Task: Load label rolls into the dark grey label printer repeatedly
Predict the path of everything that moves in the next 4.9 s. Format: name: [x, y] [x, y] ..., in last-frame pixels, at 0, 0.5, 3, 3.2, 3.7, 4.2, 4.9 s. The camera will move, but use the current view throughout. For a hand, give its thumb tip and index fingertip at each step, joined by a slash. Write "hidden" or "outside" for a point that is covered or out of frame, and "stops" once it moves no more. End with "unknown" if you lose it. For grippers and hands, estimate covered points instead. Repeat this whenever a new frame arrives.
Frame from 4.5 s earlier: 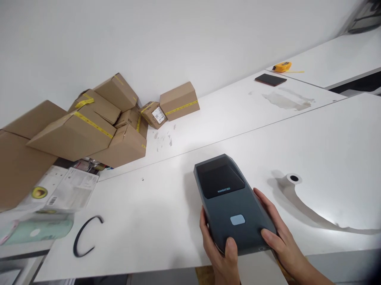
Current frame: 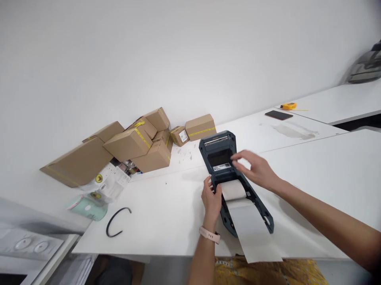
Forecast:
small narrow white label roll: [292, 189] [292, 189] [236, 187] [236, 189] [234, 187] [231, 185] [235, 198]
left hand: [217, 184]/[211, 175] [216, 184]/[209, 168] [217, 184]/[214, 175] [218, 185]/[218, 181] [221, 185]/[221, 179] [234, 203]/[231, 191] [249, 239]/[259, 241]
right hand: [233, 161]/[229, 154] [234, 199]/[220, 184] [237, 193]/[234, 187] [234, 197]/[235, 195] unknown

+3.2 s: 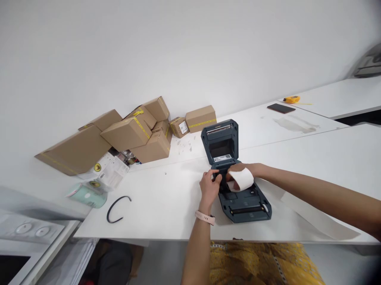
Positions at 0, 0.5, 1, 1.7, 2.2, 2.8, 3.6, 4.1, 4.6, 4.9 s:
dark grey label printer: [232, 174] [233, 175] [232, 172] [232, 172] [235, 173] [237, 190] stops
small narrow white label roll: [237, 180] [235, 178] [233, 176] [237, 188] [237, 187] [255, 228] [255, 229] [255, 229] [255, 227] [254, 230]
left hand: [219, 176]/[219, 172] [222, 176]/[222, 171] [235, 192]/[233, 182] [249, 226]/[259, 228] [249, 231]/[259, 231] [245, 234]/[258, 232] [233, 205]/[213, 192] [223, 220]/[224, 217] [258, 223]/[264, 241] [243, 230]/[250, 249]

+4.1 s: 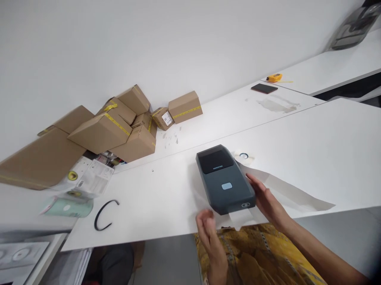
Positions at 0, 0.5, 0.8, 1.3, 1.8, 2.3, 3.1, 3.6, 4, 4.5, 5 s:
dark grey label printer: [224, 179] [224, 180] [224, 181] [219, 180] [224, 178] [220, 171] [217, 165] stops
small narrow white label roll: [239, 219] [240, 218] [239, 220] [239, 220] [239, 220] [239, 220] [239, 220] [223, 173] [244, 167] [278, 156] [266, 167]
left hand: [210, 216]/[211, 210] [242, 216]/[249, 229] [228, 223]/[236, 238] [216, 208]/[204, 193] [209, 206]/[199, 190] [202, 173]/[199, 167] [207, 166]/[196, 157] [202, 167]/[195, 157] stops

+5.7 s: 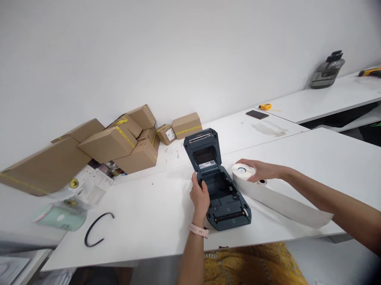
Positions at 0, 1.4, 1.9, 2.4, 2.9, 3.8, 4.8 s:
dark grey label printer: [215, 180] [213, 180] [213, 180] [216, 184] [220, 193] stops
large wide white label roll: [243, 173] [219, 189] [216, 188] [217, 188] [241, 240] [238, 236] [238, 236]
left hand: [202, 181]/[195, 173] [209, 183]/[207, 180] [195, 218]/[195, 217] [238, 241]/[243, 246] [237, 243]/[243, 250] unknown
right hand: [249, 181]/[236, 170] [214, 200]/[208, 187] [215, 146]/[212, 146] [210, 136]/[203, 139] [241, 213]/[234, 197] [241, 204]/[239, 190] [255, 198]/[240, 194]

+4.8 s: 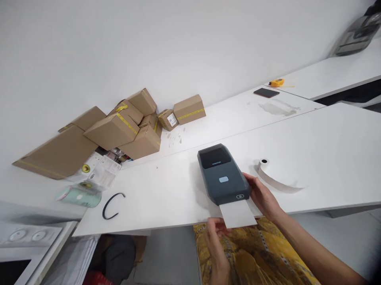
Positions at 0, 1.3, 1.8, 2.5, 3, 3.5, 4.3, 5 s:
dark grey label printer: [222, 174] [219, 172] [222, 175] [220, 166] [215, 159] [216, 159] [211, 160] [216, 160]
large wide white label roll: [238, 214] [238, 214] [238, 214] [238, 214] [238, 214] [238, 214] [216, 164] [242, 156]
left hand: [211, 213]/[226, 219] [199, 202]/[201, 196] [206, 192]/[199, 182] [196, 183]/[195, 170] [204, 161]/[198, 156] [202, 161]/[198, 151] [202, 160]/[204, 155] [202, 160]/[204, 156]
right hand: [255, 176]/[240, 173] [227, 187]/[220, 181] [247, 187]/[241, 170] [238, 172]/[237, 150] [206, 112]/[208, 104] [217, 135]/[214, 128] [230, 173]/[213, 163] [247, 165]/[238, 151]

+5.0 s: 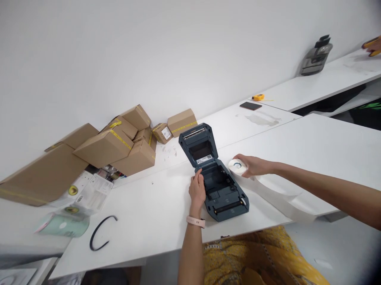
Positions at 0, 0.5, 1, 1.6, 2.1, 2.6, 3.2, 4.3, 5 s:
dark grey label printer: [213, 173] [213, 174] [213, 172] [214, 173] [212, 171] [212, 171] [213, 173] [220, 187] [220, 187]
small narrow white label roll: [257, 173] [258, 174] [219, 181] [216, 178] [214, 177] [218, 185] [217, 187] [236, 224] [236, 223]
left hand: [199, 175]/[201, 169] [200, 175]/[201, 170] [201, 175]/[202, 170] [204, 174]/[203, 169] [214, 188]/[214, 181] [232, 221]/[238, 221] [231, 225]/[239, 224] [212, 206]/[202, 197] [223, 224]/[238, 243]
right hand: [243, 176]/[233, 163] [257, 174]/[253, 173] [223, 187]/[221, 180] unknown

